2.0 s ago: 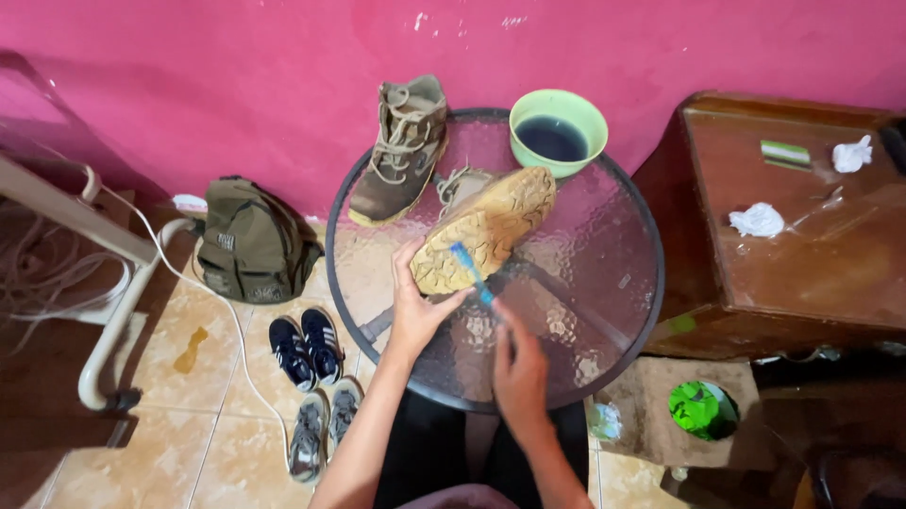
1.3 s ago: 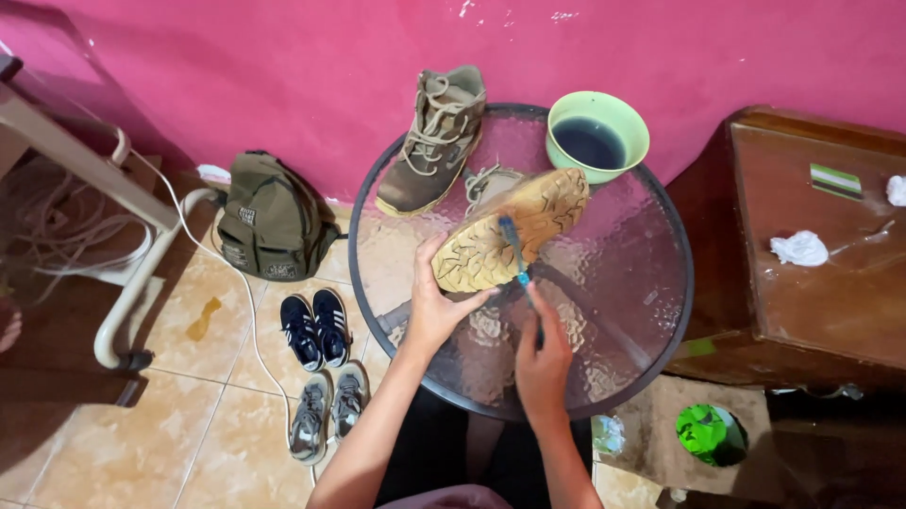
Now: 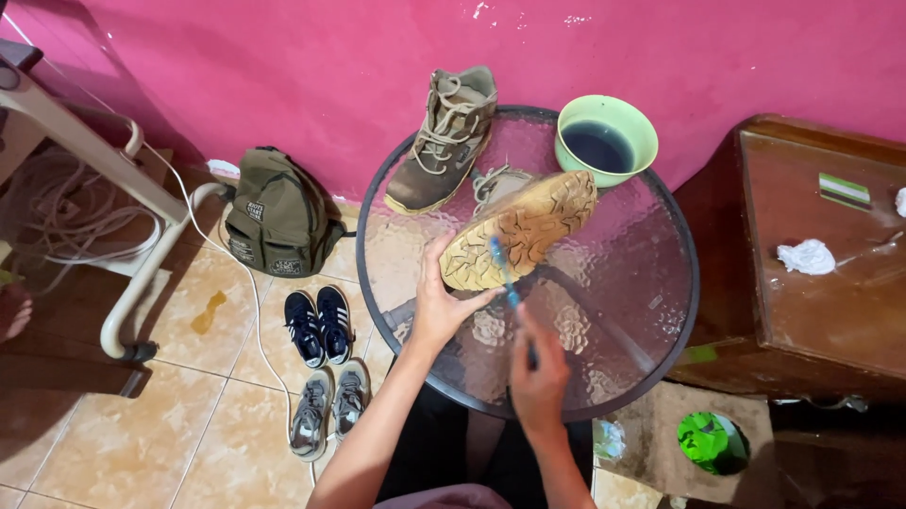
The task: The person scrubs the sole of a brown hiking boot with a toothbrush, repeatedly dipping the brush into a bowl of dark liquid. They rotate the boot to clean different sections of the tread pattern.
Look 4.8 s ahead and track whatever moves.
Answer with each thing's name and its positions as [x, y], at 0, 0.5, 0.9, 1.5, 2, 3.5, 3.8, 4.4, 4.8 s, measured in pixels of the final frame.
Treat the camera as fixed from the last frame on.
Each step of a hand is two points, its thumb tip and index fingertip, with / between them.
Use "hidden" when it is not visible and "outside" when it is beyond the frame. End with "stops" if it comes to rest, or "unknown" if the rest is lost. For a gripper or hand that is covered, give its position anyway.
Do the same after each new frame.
blue toothbrush: [511, 293] [518, 292] [491, 302] [511, 290] [490, 301] [517, 287] [512, 291] [494, 304] [531, 297]
right hand: [520, 337]/[522, 309] [525, 333]/[529, 308] [507, 339]/[501, 317] [523, 331]/[527, 303] [503, 338]/[500, 312] [528, 325]/[532, 300] [521, 329]/[525, 306] [509, 340]/[506, 319] [544, 335]/[544, 311]

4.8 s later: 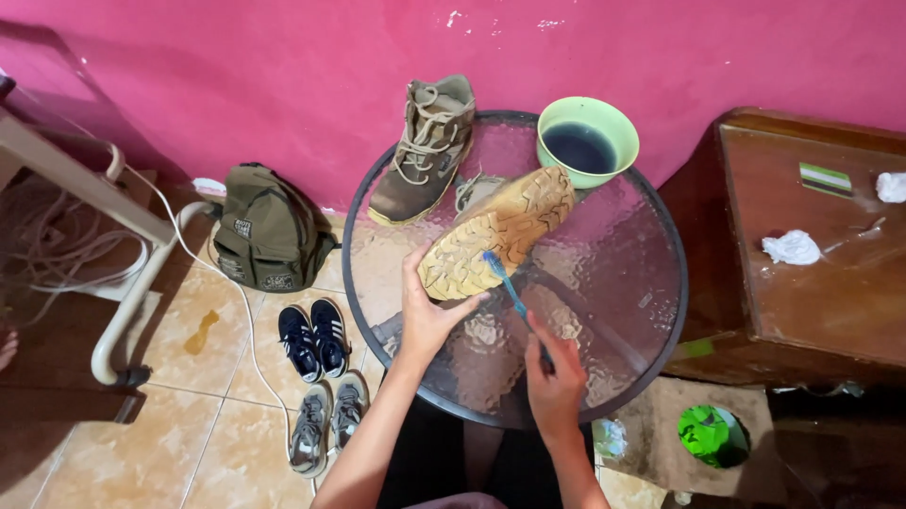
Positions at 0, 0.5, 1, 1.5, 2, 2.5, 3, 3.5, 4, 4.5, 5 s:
blue toothbrush: [518, 304] [498, 306] [493, 295] [508, 289] [530, 280] [495, 300] [467, 314] [452, 328] [468, 323] [468, 350] [480, 348]
left hand: [483, 296]/[428, 243] [481, 295]/[425, 242] [483, 293]/[423, 241] [484, 297]/[427, 244] [484, 298]/[429, 245] [482, 296]/[427, 242] [481, 296]/[424, 242] [482, 301]/[420, 258] stops
right hand: [532, 341]/[531, 318] [514, 340]/[512, 318] [504, 335]/[507, 304] [515, 329]/[519, 300] [533, 322]/[538, 293] [507, 339]/[510, 312] [486, 346]/[477, 324] [471, 358]/[462, 338] [485, 359]/[478, 335] [494, 374]/[480, 353] [507, 373]/[493, 351]

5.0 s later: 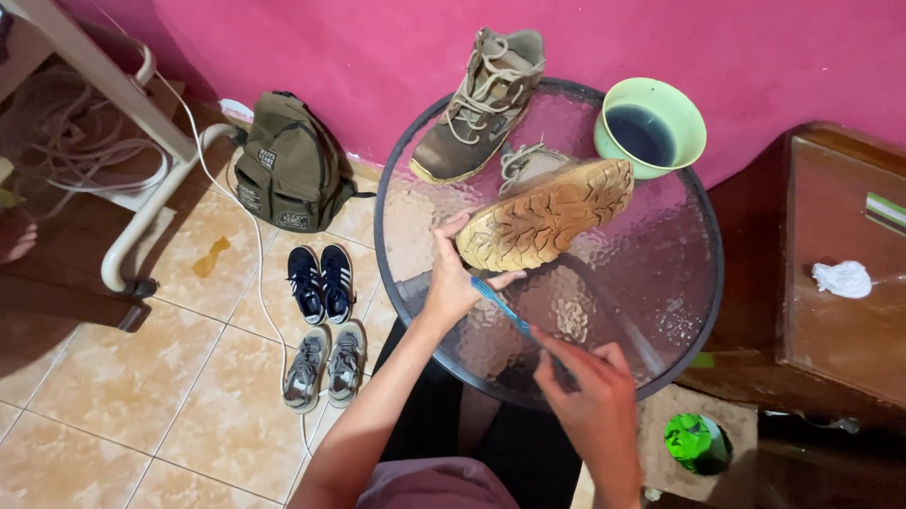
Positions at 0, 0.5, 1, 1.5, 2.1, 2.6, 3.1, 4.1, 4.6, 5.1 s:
blue toothbrush: [518, 322] [521, 324] [514, 306] [493, 287] [489, 291] [501, 272] [492, 299] [492, 304] [499, 312] [505, 301]
right hand: [541, 353]/[533, 328] [544, 358]/[538, 330] [535, 336]/[526, 312] [512, 323]/[500, 300] [506, 326]/[497, 301] [514, 311]/[510, 287] [507, 334]/[503, 312] [509, 337]/[506, 317] [516, 345]/[513, 324] [520, 333]/[516, 312]

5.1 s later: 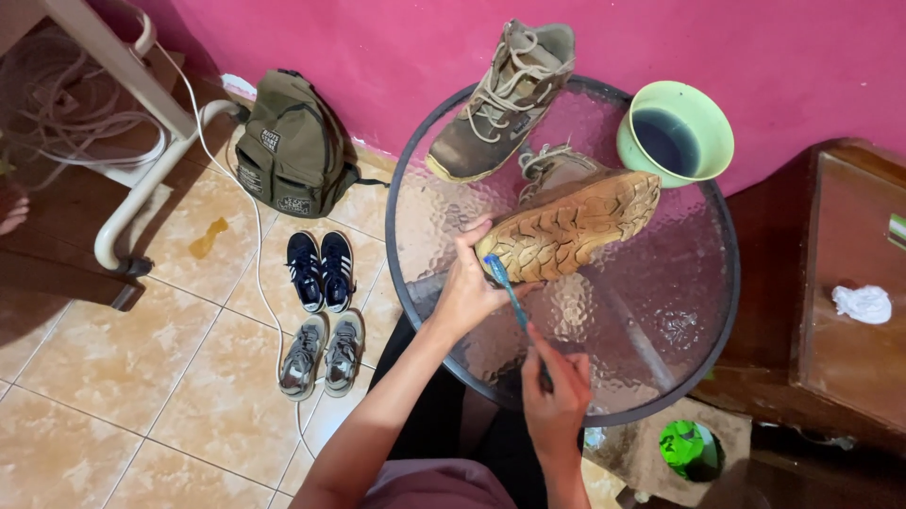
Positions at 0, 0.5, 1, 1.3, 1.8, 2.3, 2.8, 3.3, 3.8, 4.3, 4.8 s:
blue toothbrush: [520, 314] [528, 308] [517, 320] [512, 307] [479, 259] [479, 259] [463, 277] [465, 271] [488, 252] [518, 292] [509, 308]
left hand: [536, 293]/[487, 226] [536, 293]/[493, 232] [539, 291]/[499, 228] [542, 293]/[514, 230] [523, 278]/[507, 224] [517, 280]/[505, 226] [541, 295]/[500, 225] [535, 283]/[508, 227] [512, 276]/[506, 228] [531, 295]/[497, 236] [534, 290]/[492, 231]
right hand: [533, 348]/[531, 327] [533, 344]/[539, 323] [530, 351]/[529, 329] [524, 343]/[527, 323] [496, 297]/[491, 272] [499, 297]/[488, 276] [480, 312]/[474, 289] [469, 297]/[489, 260] [482, 279]/[493, 274] [515, 326]/[530, 310] [522, 342]/[519, 321]

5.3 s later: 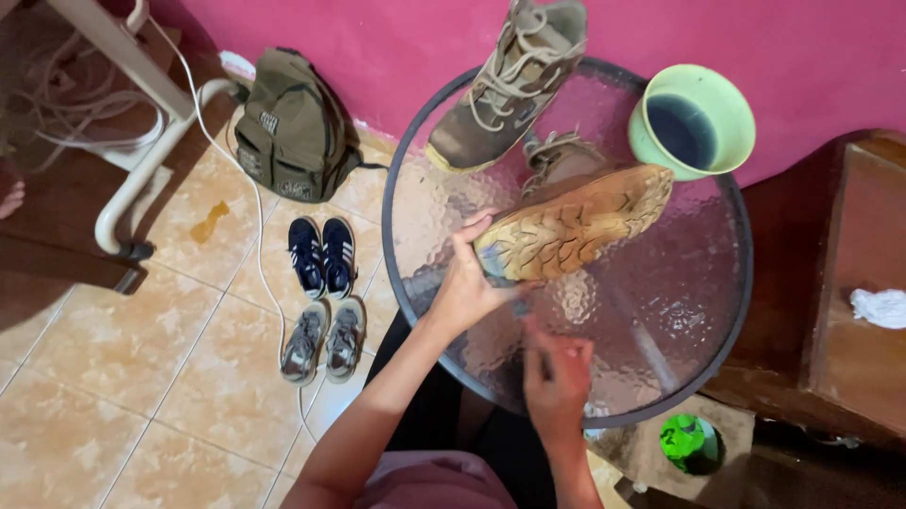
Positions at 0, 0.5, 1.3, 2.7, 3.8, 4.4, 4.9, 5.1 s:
brown hiking boot with tan sole: [572, 216] [571, 216] [578, 227] [576, 226] [573, 204] [564, 192] stops
blue toothbrush: [520, 307] [558, 286] [567, 297] [604, 288] [587, 264] [575, 260] [541, 277] [573, 269]
left hand: [534, 288]/[487, 224] [533, 286]/[482, 222] [541, 289]/[498, 212] [539, 290]/[503, 213] [534, 273]/[494, 185] [520, 258]/[485, 172] stops
right hand: [528, 339]/[523, 327] [564, 329]/[566, 305] [568, 335]/[573, 317] [596, 319]/[607, 295] [584, 300]/[589, 283] [580, 298]/[582, 280] [556, 316]/[553, 297] [580, 306]/[579, 293]

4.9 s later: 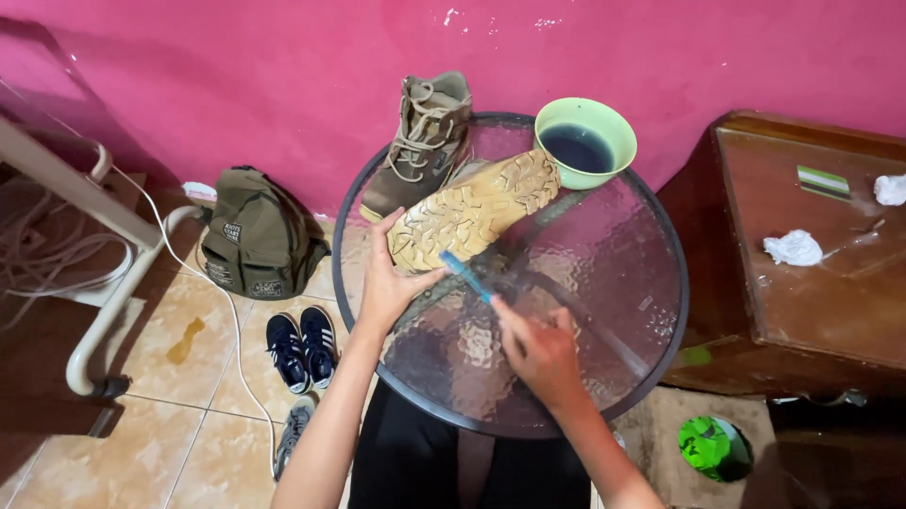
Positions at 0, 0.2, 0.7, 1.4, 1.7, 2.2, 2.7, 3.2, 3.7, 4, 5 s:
blue toothbrush: [483, 293] [510, 278] [511, 283] [482, 286] [473, 265] [430, 300] [503, 257] [525, 254] [553, 219] [566, 209] [527, 247]
right hand: [509, 327]/[496, 307] [528, 312]/[521, 298] [529, 314]/[522, 299] [509, 312]/[497, 298] [498, 292]/[484, 271] [463, 327]/[439, 306] [511, 289]/[513, 270] [532, 287]/[539, 271] [551, 252]/[552, 226] [566, 239]/[568, 216] [540, 282]/[536, 263]

